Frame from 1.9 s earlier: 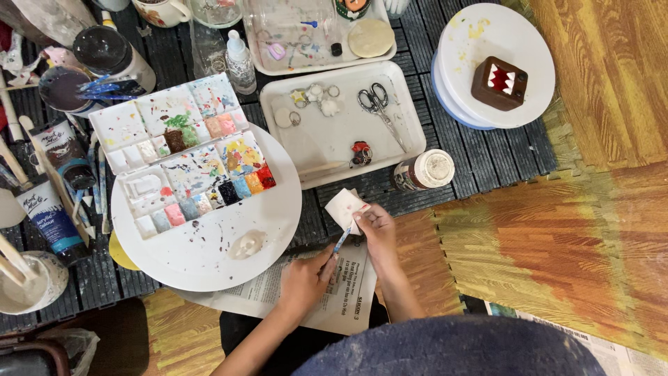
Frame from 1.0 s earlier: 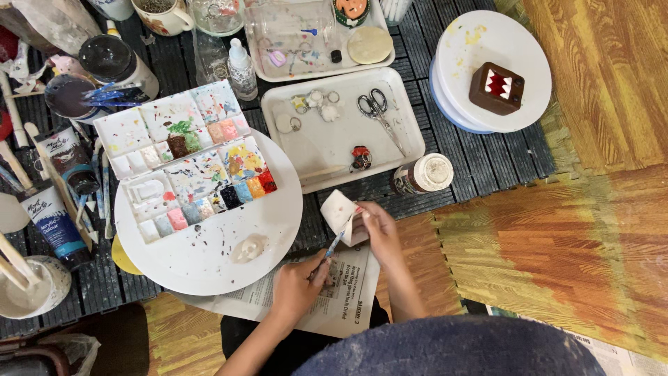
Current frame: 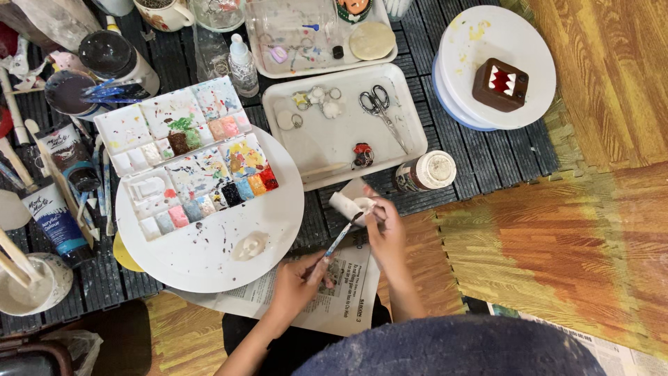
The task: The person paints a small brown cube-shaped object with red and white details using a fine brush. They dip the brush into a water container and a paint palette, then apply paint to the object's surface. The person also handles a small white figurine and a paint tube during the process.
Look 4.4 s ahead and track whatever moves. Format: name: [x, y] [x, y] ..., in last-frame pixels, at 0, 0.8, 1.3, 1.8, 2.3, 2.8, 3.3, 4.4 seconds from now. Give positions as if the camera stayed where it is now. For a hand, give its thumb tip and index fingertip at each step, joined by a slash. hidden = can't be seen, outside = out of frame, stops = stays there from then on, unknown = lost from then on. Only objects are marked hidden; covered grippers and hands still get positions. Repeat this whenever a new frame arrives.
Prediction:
fine paintbrush with blue and white handle: [336, 242] [316, 247] [321, 249] [320, 251] [320, 248] [325, 251] stops
paint-stained white paper tissue: [353, 203] [347, 204] [344, 215] stops
left hand: [326, 262]/[331, 252] [300, 271]/[300, 253] [296, 276]/[302, 256] [301, 270]/[301, 253] [298, 269]/[298, 253] [302, 271]/[308, 259] [302, 278]/[319, 261] [302, 277]/[310, 258]
right hand: [367, 213]/[370, 199] [339, 233]/[337, 224] [352, 233]/[351, 218] [356, 233]/[355, 231] [360, 225]/[356, 209] [355, 231]/[358, 220] [357, 228]/[359, 217] [361, 229]/[363, 220]

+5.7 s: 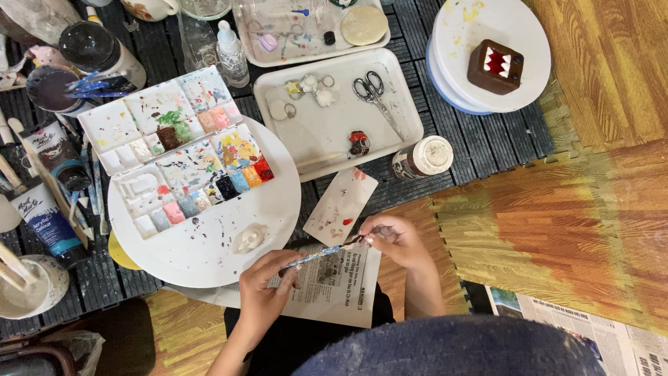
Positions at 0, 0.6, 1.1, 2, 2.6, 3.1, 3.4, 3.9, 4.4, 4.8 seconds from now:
fine paintbrush with blue and white handle: [323, 253] [323, 248] [326, 248] [324, 252] [327, 253] [332, 264] [330, 259] [328, 253] [300, 253] [273, 256]
left hand: [296, 269]/[301, 255] [299, 266]/[303, 251] [298, 269]/[304, 252] [311, 266]/[314, 252] [308, 266]/[312, 252] [317, 274]/[323, 261] [317, 270]/[323, 259] [315, 264]/[319, 252] [292, 267]/[298, 255] [266, 269]/[272, 257]
right hand: [370, 239]/[367, 231] [361, 234]/[358, 225] [363, 233]/[362, 225] [366, 239]/[364, 228] [368, 241]/[366, 233] [369, 254]/[368, 250] [374, 250]/[366, 245] [372, 244]/[367, 237] [340, 234]/[336, 222] [339, 247]/[336, 235]

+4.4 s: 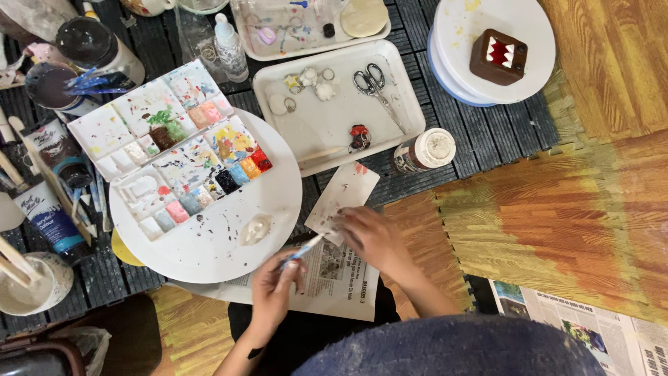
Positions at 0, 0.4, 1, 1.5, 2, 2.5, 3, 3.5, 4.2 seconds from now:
fine paintbrush with blue and white handle: [301, 252] [273, 255] [279, 256] [287, 253] [298, 252] [305, 250] [314, 249] [312, 244] [303, 244]
left hand: [293, 266]/[299, 254] [267, 269]/[273, 257] [275, 269]/[281, 257] [282, 267]/[286, 255] [293, 265]/[293, 250] [292, 266]/[288, 252] [299, 265]/[296, 253] [300, 265]/[296, 249] [294, 262]/[292, 246]
right hand: [340, 232]/[336, 221] [340, 245]/[336, 234] [338, 242]/[339, 235] [338, 236]/[346, 232] [355, 225]/[346, 216] [346, 228]/[344, 219] [349, 222]/[348, 218] [350, 220]/[350, 209] [354, 216]/[350, 198]

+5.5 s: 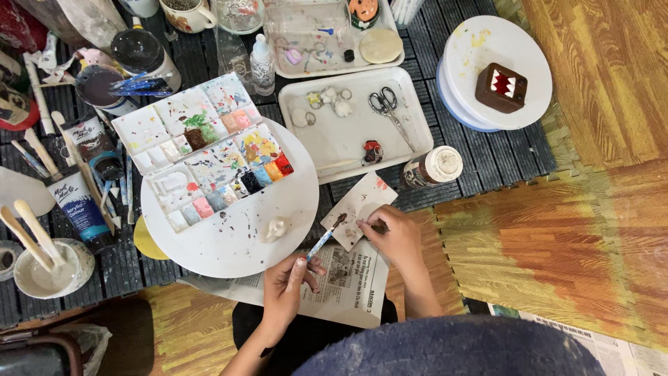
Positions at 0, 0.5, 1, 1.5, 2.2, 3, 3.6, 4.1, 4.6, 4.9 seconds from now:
fine paintbrush with blue and white handle: [319, 243] [322, 247] [327, 251] [338, 250] [320, 241] [307, 242] stops
paint-stained white paper tissue: [358, 209] [358, 209] [358, 209] [358, 209] [358, 209] [358, 209] [359, 204] [358, 204] [360, 202] [369, 199]
left hand: [302, 259]/[317, 263] [306, 262]/[316, 259] [317, 267]/[317, 256] [328, 270]/[322, 256] [315, 254]/[313, 243] [300, 261]/[297, 248] [301, 262]/[298, 249] [299, 261]/[296, 247] [296, 259]/[307, 255] [300, 260]/[310, 256]
right hand: [361, 223]/[372, 224] [365, 216]/[363, 209] [364, 224]/[369, 217] [366, 218]/[371, 217] [366, 219]/[366, 207] [345, 247]/[345, 235] [346, 236]/[348, 230] [344, 243]/[348, 225] [354, 223]/[354, 202] [354, 222]/[354, 205]

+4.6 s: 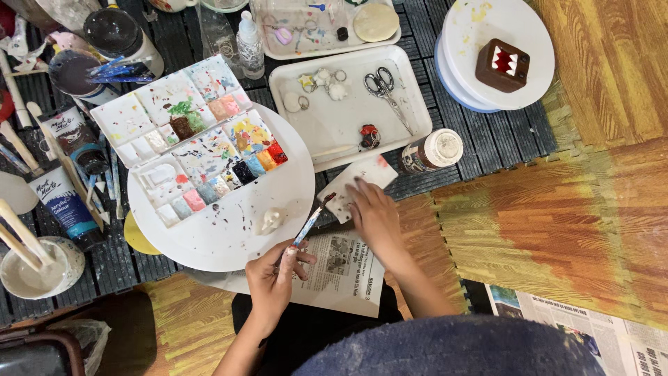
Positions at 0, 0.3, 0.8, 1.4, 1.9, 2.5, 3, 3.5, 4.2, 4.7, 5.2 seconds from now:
fine paintbrush with blue and white handle: [306, 229] [308, 232] [313, 240] [315, 239] [310, 229] [360, 215] [355, 192] stops
left hand: [292, 247]/[303, 241] [297, 247]/[306, 242] [309, 252]/[311, 241] [310, 252]/[307, 237] [303, 246]/[301, 232] [347, 233]/[344, 219] [345, 209]/[340, 188] [360, 253]/[359, 227] [375, 229]/[370, 222] [372, 230]/[372, 219] [346, 242]/[349, 227]
right hand: [351, 207]/[351, 185] [351, 206]/[350, 188] [354, 213]/[353, 205] [356, 215]/[353, 204] [365, 209]/[360, 208] [403, 202]/[397, 200] [419, 195]/[409, 205] [396, 193]/[391, 193] [370, 220]/[378, 218] [376, 219]/[380, 218] [407, 190]/[406, 181]

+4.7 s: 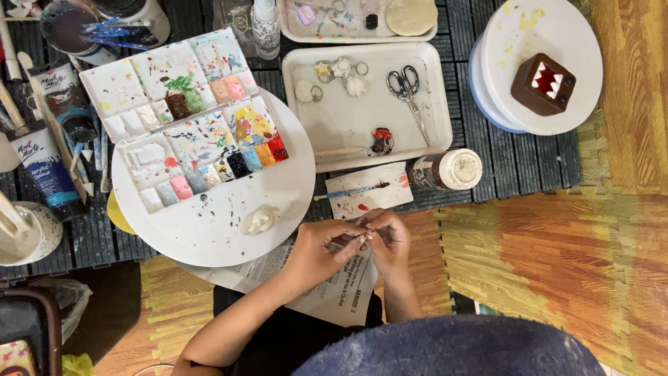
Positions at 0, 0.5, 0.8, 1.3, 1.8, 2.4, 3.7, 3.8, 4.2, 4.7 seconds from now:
fine paintbrush with blue and white handle: [351, 192] [351, 192] [351, 192] [351, 192] [340, 188] [409, 187] [386, 209] [387, 209] [395, 207] [410, 205]
left hand: [360, 244]/[361, 231] [330, 252]/[336, 237] [272, 242]/[253, 223] [258, 232]/[230, 206] [253, 239]/[224, 211] [340, 245]/[341, 217] [356, 216]/[351, 203] [353, 215]/[352, 204] [353, 215]/[363, 203] [320, 192]/[361, 203]
right hand: [367, 230]/[371, 229] [405, 203]/[406, 194] [388, 198]/[389, 193] [357, 201]/[352, 188] [349, 198]/[337, 186] [413, 187]/[413, 185] [396, 207]/[392, 212] [397, 208]/[392, 211] [405, 205]/[399, 210] [413, 203]/[409, 205]

